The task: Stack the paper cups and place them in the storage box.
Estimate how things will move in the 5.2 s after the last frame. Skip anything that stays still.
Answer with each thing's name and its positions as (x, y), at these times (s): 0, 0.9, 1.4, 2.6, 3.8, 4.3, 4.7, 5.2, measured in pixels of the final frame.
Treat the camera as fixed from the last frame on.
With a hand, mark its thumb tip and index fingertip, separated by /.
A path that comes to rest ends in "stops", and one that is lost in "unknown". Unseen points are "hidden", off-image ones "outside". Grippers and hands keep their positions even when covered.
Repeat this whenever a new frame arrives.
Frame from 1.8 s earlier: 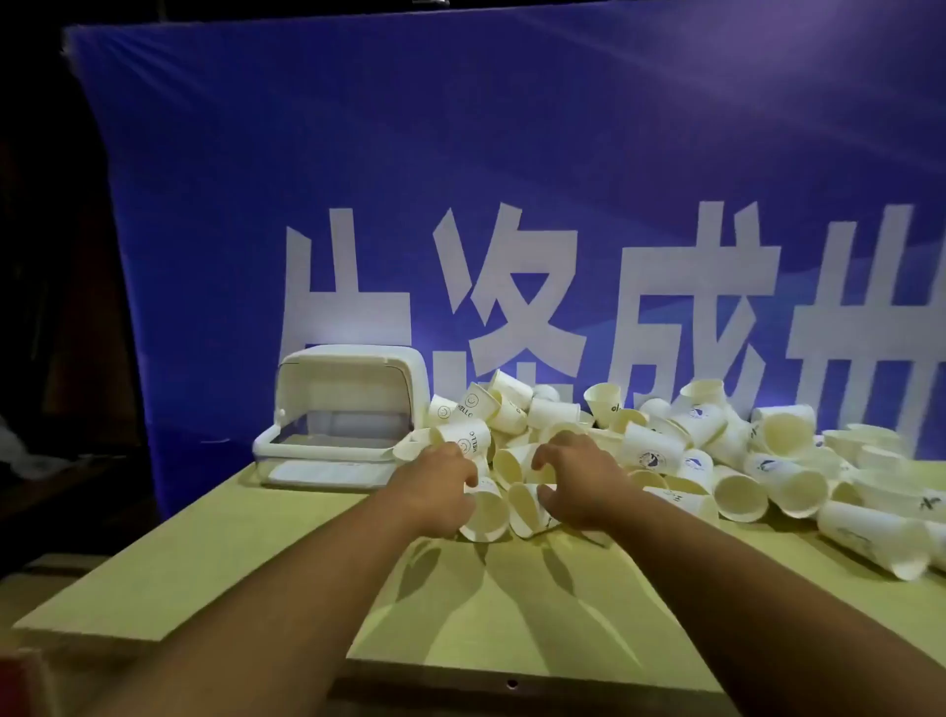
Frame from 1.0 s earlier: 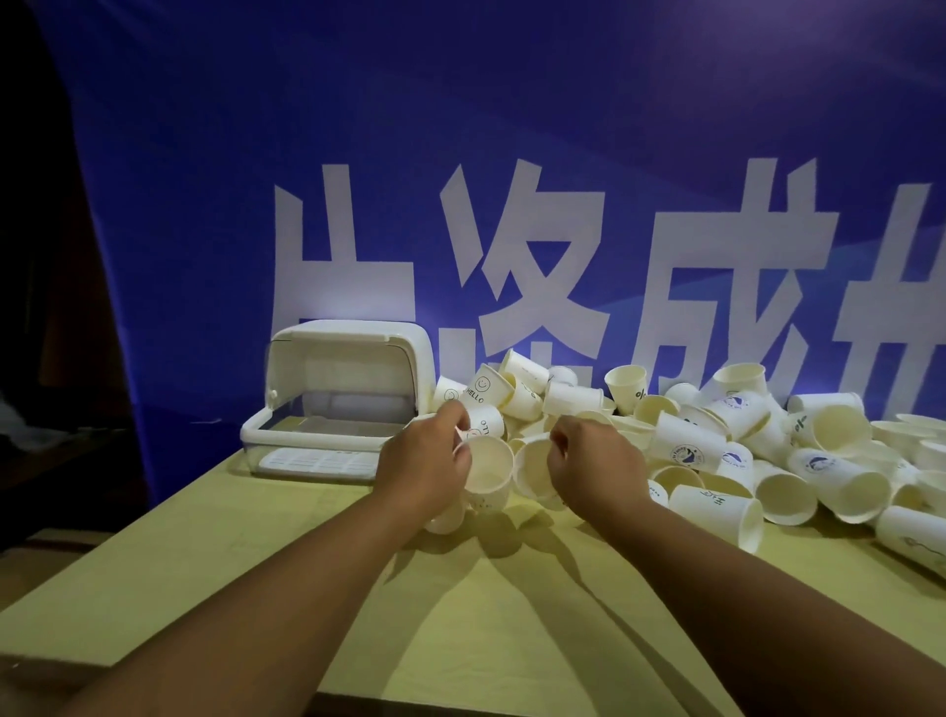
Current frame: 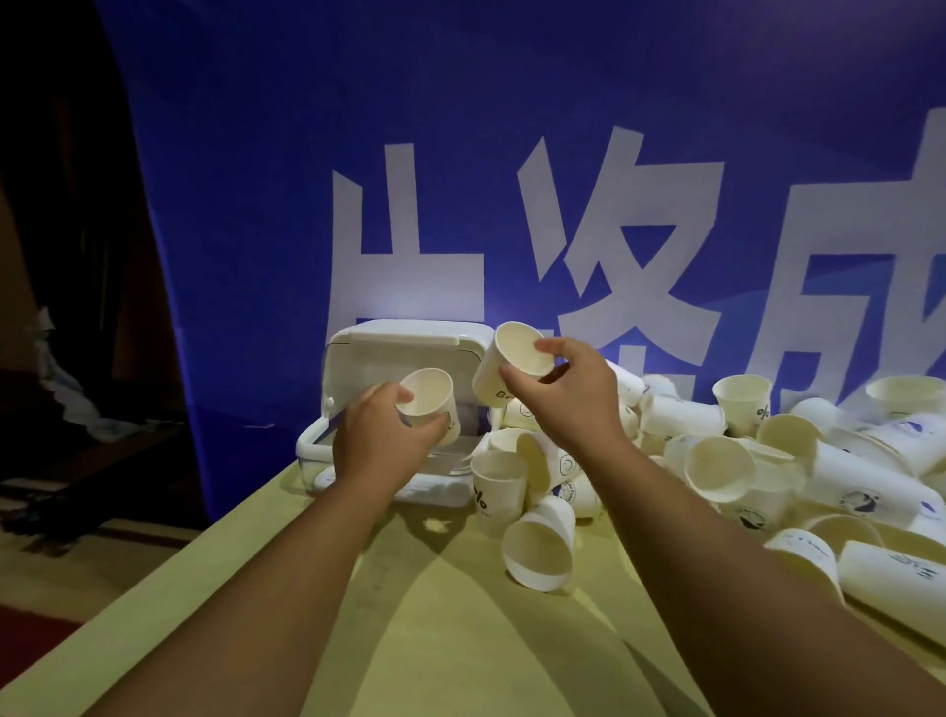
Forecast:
white paper cup: (430, 405) (452, 477) (456, 475) (456, 475) hidden hidden hidden hidden
white paper cup: (510, 364) (451, 416) (455, 438) (455, 438) hidden hidden hidden hidden
paper cup with percent sign: (498, 489) (498, 489) (498, 489) (439, 385) hidden hidden hidden hidden
HELLO smiley paper cup: hidden hidden hidden (514, 361) (454, 432) (449, 427) (449, 427) hidden
white paper cup with dark print: (541, 544) (541, 544) (541, 544) (541, 544) (541, 544) (541, 544) (537, 531) (461, 394)
HELLO smiley paper cup: hidden hidden hidden (558, 460) hidden (558, 464) (573, 437) (541, 370)
left hand: (448, 413)/(413, 397) (464, 446)/(416, 377) (454, 439)/(441, 411) (425, 393)/(425, 408) (455, 437)/(447, 405) (519, 535)/(503, 514) (509, 503)/(498, 491) (409, 410)/(433, 383)
right hand: (501, 365)/(536, 339) (472, 418)/(465, 411) (505, 380)/(502, 369) (537, 351)/(531, 353) (480, 452)/(458, 423) (526, 446)/(535, 423) (557, 411)/(549, 402) (572, 350)/(567, 351)

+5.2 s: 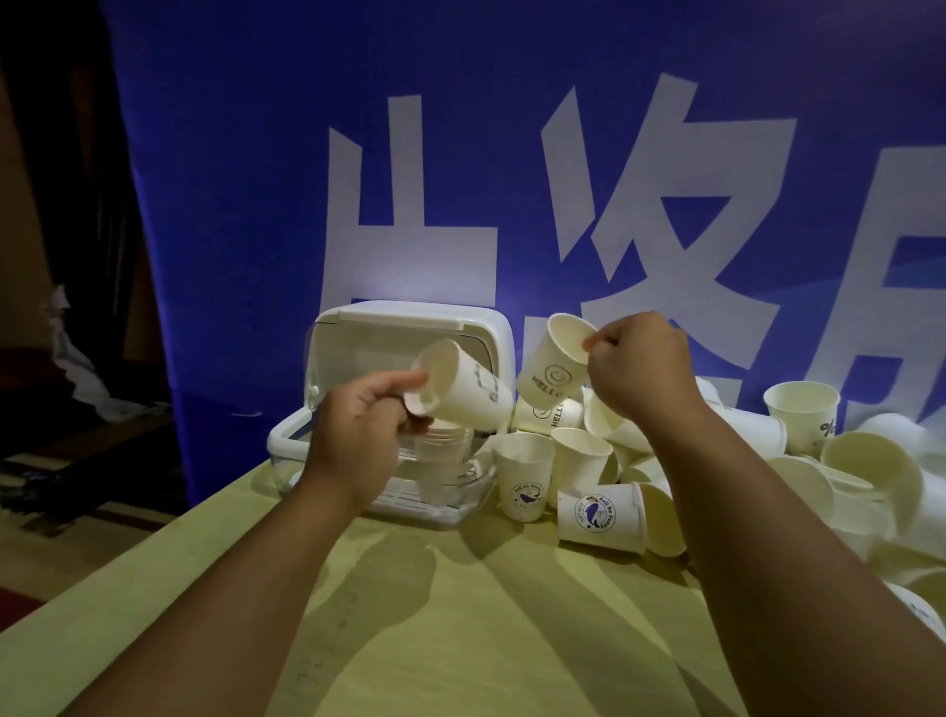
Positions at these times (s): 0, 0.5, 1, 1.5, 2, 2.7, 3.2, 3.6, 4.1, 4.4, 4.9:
white paper cup with dark print: (460, 387) (424, 389) (447, 430) hidden hidden hidden hidden hidden hidden hidden hidden
HELLO smiley paper cup: (559, 362) (521, 333) (475, 351) (457, 395) (454, 417) (454, 417) (454, 417) hidden hidden hidden hidden
paper cup with blue whale logo: (523, 476) (523, 476) (523, 476) (523, 476) (523, 476) (532, 481) (466, 361) (444, 393) (455, 427) hidden hidden
HELLO smiley paper cup: (578, 463) (578, 463) (578, 463) (578, 463) (575, 461) (573, 458) (547, 383) (509, 333) (470, 377) (461, 389) (456, 405)
left hand: (394, 403)/(425, 372) (392, 403)/(401, 401) (452, 433)/(432, 396) (451, 435)/(438, 350) (446, 428)/(439, 391) (514, 461)/(522, 445) (412, 371)/(412, 374) (417, 397)/(422, 405) (452, 427)/(425, 381) (453, 429)/(438, 346) (437, 427)/(432, 390)
right hand: (598, 340)/(592, 341) (548, 350)/(548, 340) (506, 362)/(499, 353) (482, 401)/(471, 392) (514, 412)/(505, 393) (566, 442)/(570, 417) (566, 355)/(561, 353) (538, 331)/(531, 325) (497, 387)/(485, 374) (488, 400)/(466, 374) (482, 453)/(452, 389)

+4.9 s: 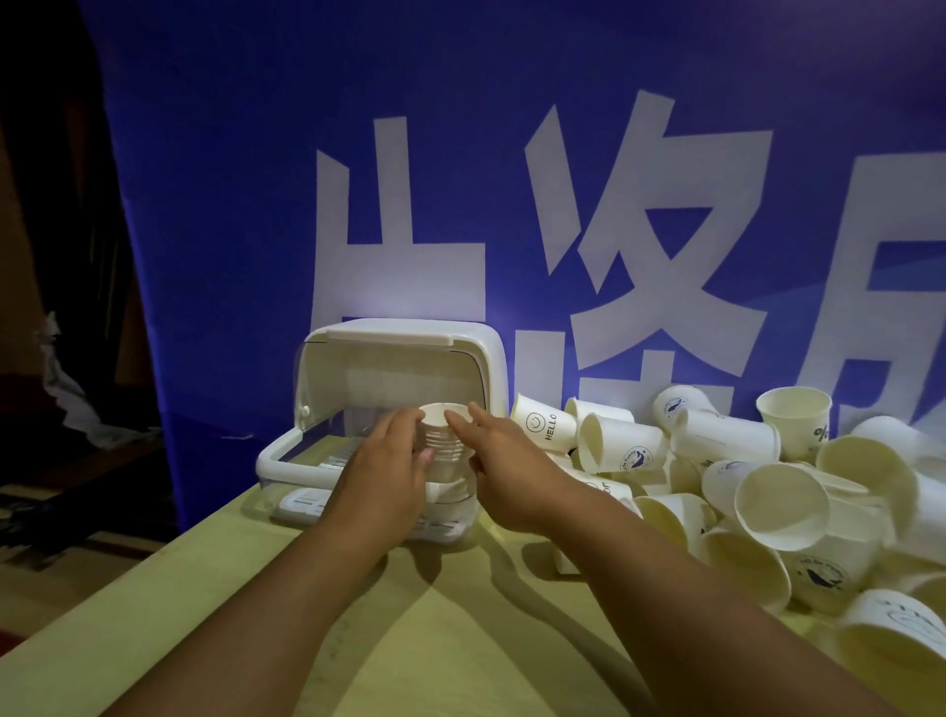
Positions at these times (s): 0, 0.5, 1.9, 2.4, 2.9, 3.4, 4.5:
paper cup with blue whale logo: (591, 537) (591, 537) (421, 379) (400, 384) (365, 346) (407, 383) (430, 415)
paper cup with blue logo: (622, 445) (603, 447) (518, 360) (475, 360) (443, 406) (444, 428) hidden
left hand: (429, 444)/(423, 406) (486, 458)/(485, 444) (422, 413)/(390, 330) (409, 423)/(377, 336) (400, 386)/(329, 333) (423, 415)/(380, 353) (509, 464)/(521, 447)
right hand: (475, 469)/(443, 406) (587, 433)/(578, 415) (525, 358)/(531, 361) (481, 393)/(483, 386) (461, 431)/(455, 416) (458, 456)/(447, 398) (566, 498)/(568, 462)

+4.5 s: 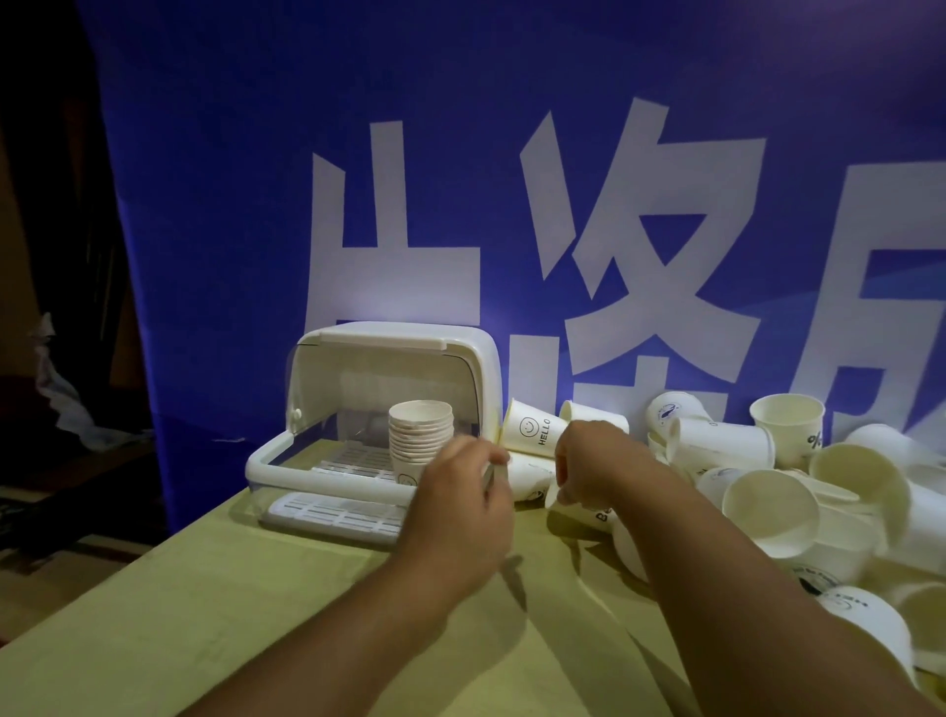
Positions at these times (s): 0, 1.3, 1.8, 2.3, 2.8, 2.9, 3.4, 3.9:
white paper cup with small print: (529, 476) (469, 422) (392, 370) (414, 422) hidden hidden hidden hidden
paper cup with bear print: (581, 506) (567, 414) (523, 349) (459, 360) (427, 418) (426, 416) (412, 407) (412, 407)
HELLO smiley paper cup: (534, 429) (534, 429) (534, 429) (534, 429) (534, 429) (534, 429) (534, 429) (562, 532)
left hand: (500, 469)/(512, 451) (435, 401)/(425, 394) (371, 388)/(377, 390) (427, 433)/(414, 412) (448, 446)/(425, 377) (443, 439)/(415, 382) (417, 434)/(402, 394) (524, 542)/(565, 501)
right hand: (558, 504)/(561, 468) (566, 392)/(578, 383) (540, 337)/(541, 335) (484, 359)/(482, 361) (450, 414)/(451, 386) (453, 429)/(445, 395) (554, 438)/(540, 415) (616, 514)/(607, 482)

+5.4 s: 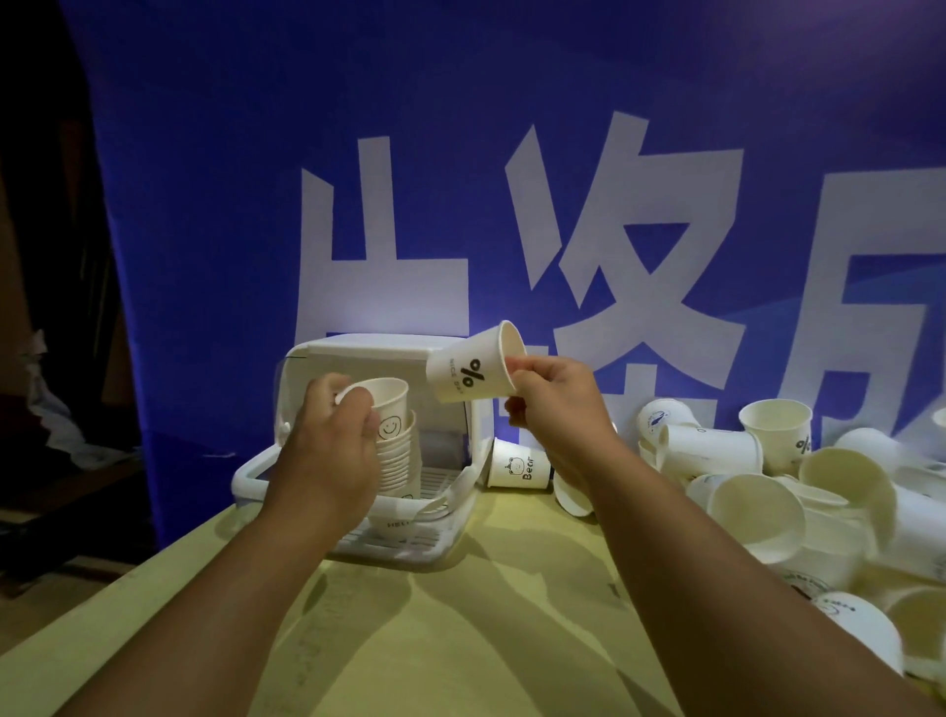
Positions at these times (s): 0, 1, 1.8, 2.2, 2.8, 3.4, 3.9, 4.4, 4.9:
HELLO smiley paper cup: (377, 411) (422, 447) hidden hidden hidden hidden hidden hidden hidden
paper cup with percent sign: (476, 364) (424, 412) (397, 409) (397, 409) (397, 409) (397, 409) (397, 409) hidden hidden
paper cup with blue whale logo: (585, 439) (585, 439) (585, 439) (578, 442) (568, 452) (539, 371) (384, 325) (377, 401) (420, 447)
white paper cup with dark print: (573, 494) (573, 494) (573, 494) (631, 467) (623, 467) (565, 437) (494, 389) (466, 345) (425, 399)
left hand: (371, 408)/(371, 415) (436, 460)/(413, 385) (464, 453)/(485, 436) (542, 449)/(559, 436) (545, 443)/(541, 451) (519, 398)/(520, 374) (355, 356)/(356, 354) (377, 398)/(379, 413) (451, 460)/(390, 353)
right hand: (512, 370)/(502, 359) (434, 412)/(443, 399) (554, 528)/(553, 489) (565, 516)/(574, 463) (558, 509)/(565, 476) (546, 464)/(571, 428) (496, 388)/(506, 383) (490, 357)/(488, 353) (438, 398)/(437, 395)

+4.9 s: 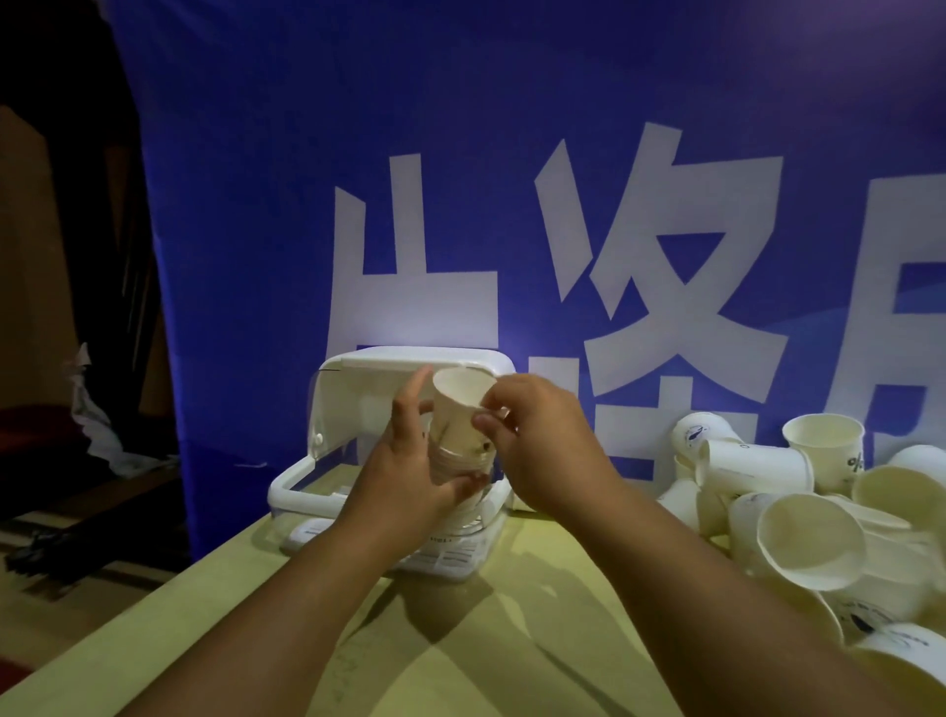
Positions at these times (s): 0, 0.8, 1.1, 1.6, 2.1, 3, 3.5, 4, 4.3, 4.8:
white paper cup with dark print: (463, 412) (437, 413) (437, 413) (437, 413) (437, 413) (437, 413) hidden hidden hidden hidden
HELLO smiley paper cup: (755, 469) (755, 469) (755, 469) (760, 470) (617, 392) (397, 365) (406, 360) (403, 364) (411, 352) (442, 393)
paper cup with bear print: (548, 487) (548, 487) (549, 478) (558, 493) (570, 510) (566, 404) (508, 364) (501, 368) (509, 352) (525, 336)
left hand: (485, 474)/(426, 366) (448, 441)/(433, 400) (568, 468)/(571, 462) (734, 501)/(737, 438) (629, 426)/(588, 363) (420, 405)/(357, 343) (427, 398)/(369, 336) (425, 396)/(365, 339) (432, 386)/(373, 330) (478, 442)/(422, 376)
right hand: (473, 412)/(472, 409) (543, 521)/(546, 457) (556, 540)/(556, 491) unknown

